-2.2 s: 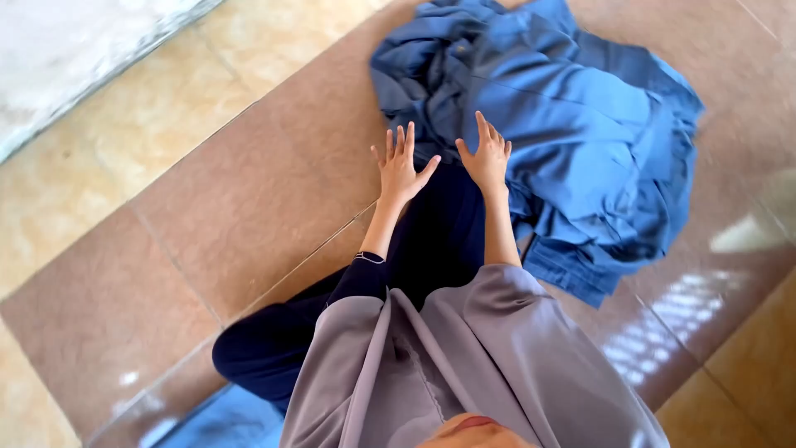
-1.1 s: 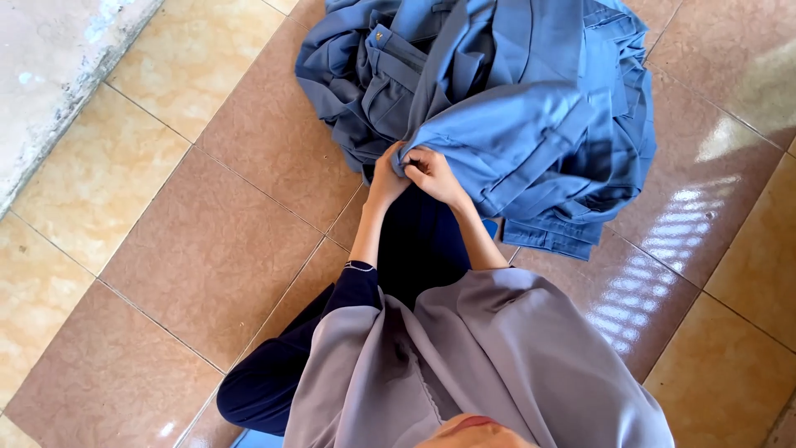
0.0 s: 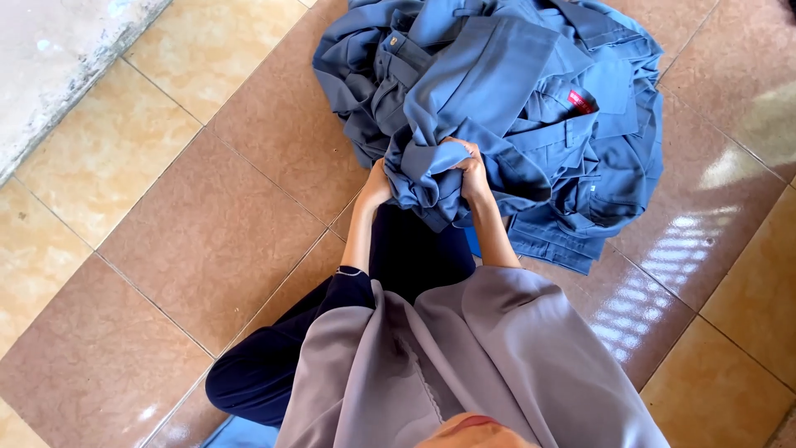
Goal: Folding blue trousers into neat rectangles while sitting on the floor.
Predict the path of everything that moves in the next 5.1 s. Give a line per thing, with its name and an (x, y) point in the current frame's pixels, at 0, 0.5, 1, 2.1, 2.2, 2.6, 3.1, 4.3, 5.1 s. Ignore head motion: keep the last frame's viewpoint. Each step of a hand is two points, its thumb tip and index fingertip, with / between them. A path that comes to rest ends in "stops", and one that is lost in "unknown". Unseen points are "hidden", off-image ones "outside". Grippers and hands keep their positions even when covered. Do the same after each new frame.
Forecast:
blue trousers: (463, 112) (355, 139) (205, 251) (217, 255) (216, 259) (216, 257) (230, 245) (161, 289) (163, 301)
left hand: (421, 183)/(394, 137) (345, 180)/(298, 160) (211, 268)/(164, 293) (254, 279)/(261, 287) (269, 277)/(262, 295) (292, 245)/(269, 238) (206, 281)/(211, 277) (215, 278)/(183, 269) (150, 337)/(143, 320)
right hand: (443, 165)/(440, 157) (363, 156)/(363, 154) (243, 241)/(222, 204) (305, 204)/(327, 195) (307, 227)/(314, 212) (313, 241)/(295, 228) (320, 179)/(313, 165) (215, 263)/(193, 259) (243, 279)/(235, 267)

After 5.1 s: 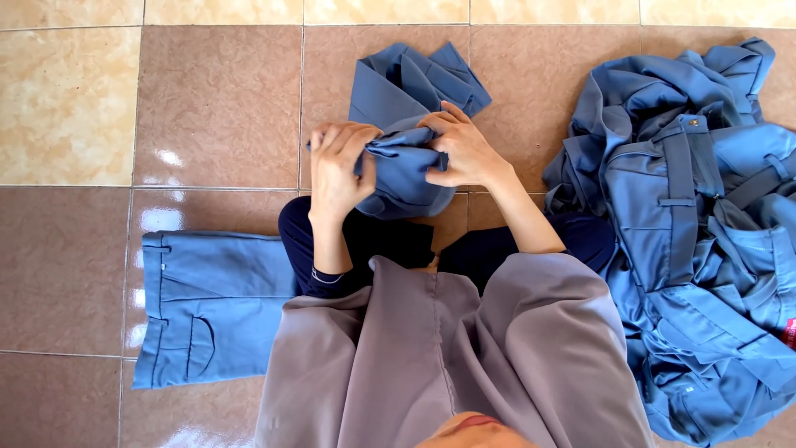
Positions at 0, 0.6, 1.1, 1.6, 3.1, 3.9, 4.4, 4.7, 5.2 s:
blue trousers: (408, 137) (393, 137) (446, 103) (457, 123) (372, 116) (324, 97) (328, 103) (338, 104) (342, 102)
left hand: (365, 149)/(382, 134) (299, 109)/(312, 98) (289, 119)/(292, 114) (427, 199)/(427, 175) (352, 91)/(353, 93) (267, 40)/(259, 33) (238, 29)/(228, 28) (274, 40)/(267, 30) (278, 45)/(268, 43)
right hand: (427, 174)/(431, 159) (466, 131)/(467, 133) (501, 141)/(509, 140) (452, 179)/(454, 176) (434, 189)/(444, 181) (444, 207)/(448, 200) (498, 172)/(504, 173) (440, 210)/(440, 209) (429, 145)/(421, 142)

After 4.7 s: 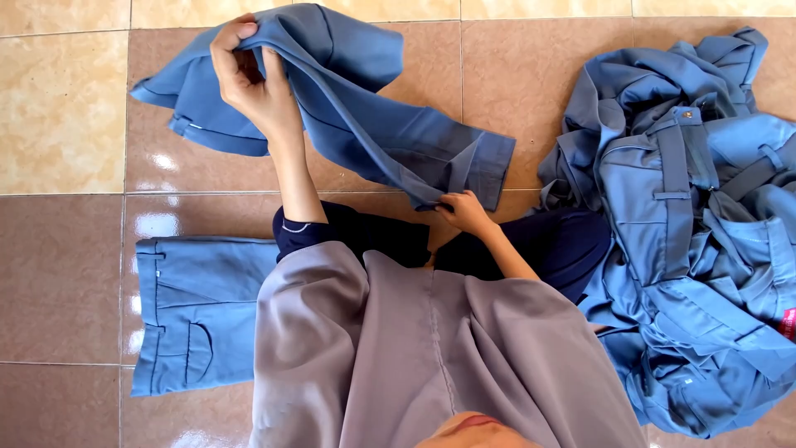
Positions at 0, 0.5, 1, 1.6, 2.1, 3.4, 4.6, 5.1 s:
blue trousers: (330, 102) (334, 100) (381, 97) (401, 125) (392, 124) (330, 127) stops
left hand: (261, 39)/(253, 29) (265, 44)/(254, 42) (251, 65)/(252, 64) (294, 173)/(292, 172) (406, 191)/(381, 152) (376, 182)/(346, 145) stops
right hand: (437, 207)/(437, 206) (424, 142)/(416, 139) (553, 86)/(549, 83) (508, 170)/(506, 169) (503, 175)/(501, 173) (503, 146)/(507, 148) (518, 157)/(523, 157) (517, 152)/(525, 158)

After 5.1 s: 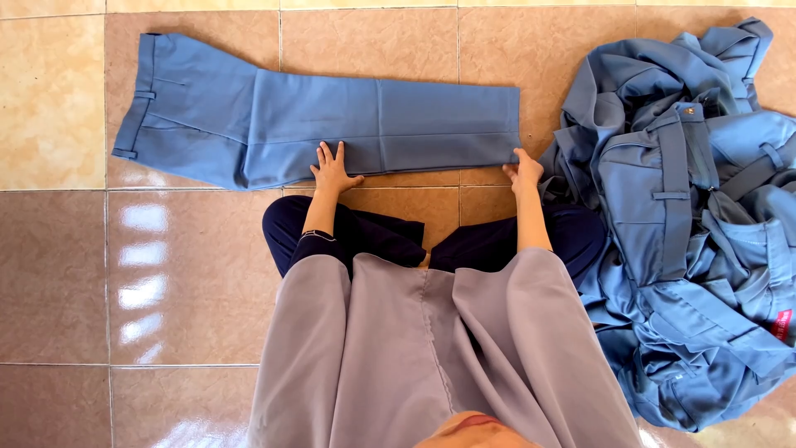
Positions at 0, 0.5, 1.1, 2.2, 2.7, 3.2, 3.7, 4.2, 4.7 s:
blue trousers: (321, 124) (356, 120) (338, 118) (365, 127) (358, 127) (335, 128) (327, 127) (326, 126) (409, 126)
left hand: (364, 179)/(341, 141) (361, 155)/(347, 139) (357, 177)/(337, 154) (380, 180)/(373, 171) (381, 171)/(376, 168) (376, 151)/(374, 153) (337, 154)/(317, 144) (339, 161)/(325, 140) (360, 153)/(354, 138)
right hand: (514, 150)/(522, 155) (569, 136)/(577, 134) (466, 167)/(474, 147) (496, 162)/(520, 149) (483, 148)/(485, 146) (374, 167)/(377, 159) (417, 161)/(422, 149) (456, 162)/(461, 159) (557, 136)/(562, 133)

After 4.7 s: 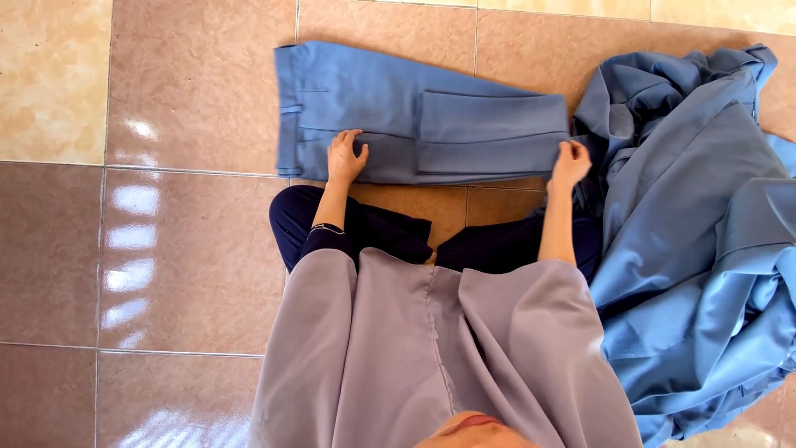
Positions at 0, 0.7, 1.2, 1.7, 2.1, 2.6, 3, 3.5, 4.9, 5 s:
blue trousers: (417, 122) (429, 128) (435, 125) (410, 124) (405, 123) (393, 121) (412, 119) (415, 122) stops
left hand: (367, 146)/(361, 131) (351, 155)/(323, 144) (351, 139)/(336, 124) (387, 145)/(387, 153) (365, 139)/(361, 130) (369, 145)/(367, 153) (380, 160)/(359, 121) (375, 159)/(354, 149) (387, 168)/(375, 162) (387, 157)/(376, 154)
right hand: (561, 142)/(567, 139) (498, 171)/(495, 156) (498, 153)/(505, 140) (385, 162)/(383, 158) (399, 164)/(400, 152) (444, 161)/(444, 143) (417, 205)/(420, 205) (454, 138)/(459, 114) (440, 175)/(449, 167) (447, 170)/(452, 162)

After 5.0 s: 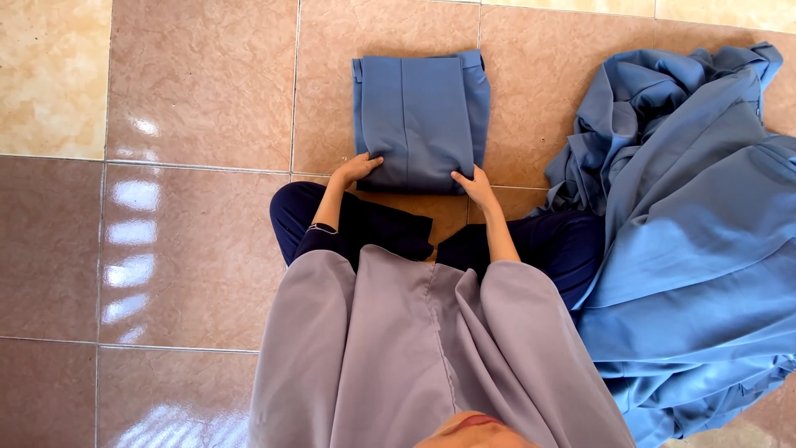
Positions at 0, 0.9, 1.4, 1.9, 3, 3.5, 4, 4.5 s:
blue trousers: (420, 123) (420, 127) (479, 114) (454, 108) (419, 114) (422, 113) (424, 113) (429, 124)
left hand: (388, 155)/(377, 153) (401, 164)/(388, 133) (463, 143)/(465, 136) (364, 137)/(365, 138) (364, 147)/(355, 146) (374, 146)/(363, 152) (389, 162)/(383, 144) (387, 161)/(378, 156)
right hand: (448, 170)/(453, 161) (453, 178)/(472, 158) (477, 138)/(480, 118) (394, 186)/(400, 155) (466, 167)/(476, 158) (480, 158)/(483, 155) (469, 159)/(480, 142) (476, 158)/(485, 159)

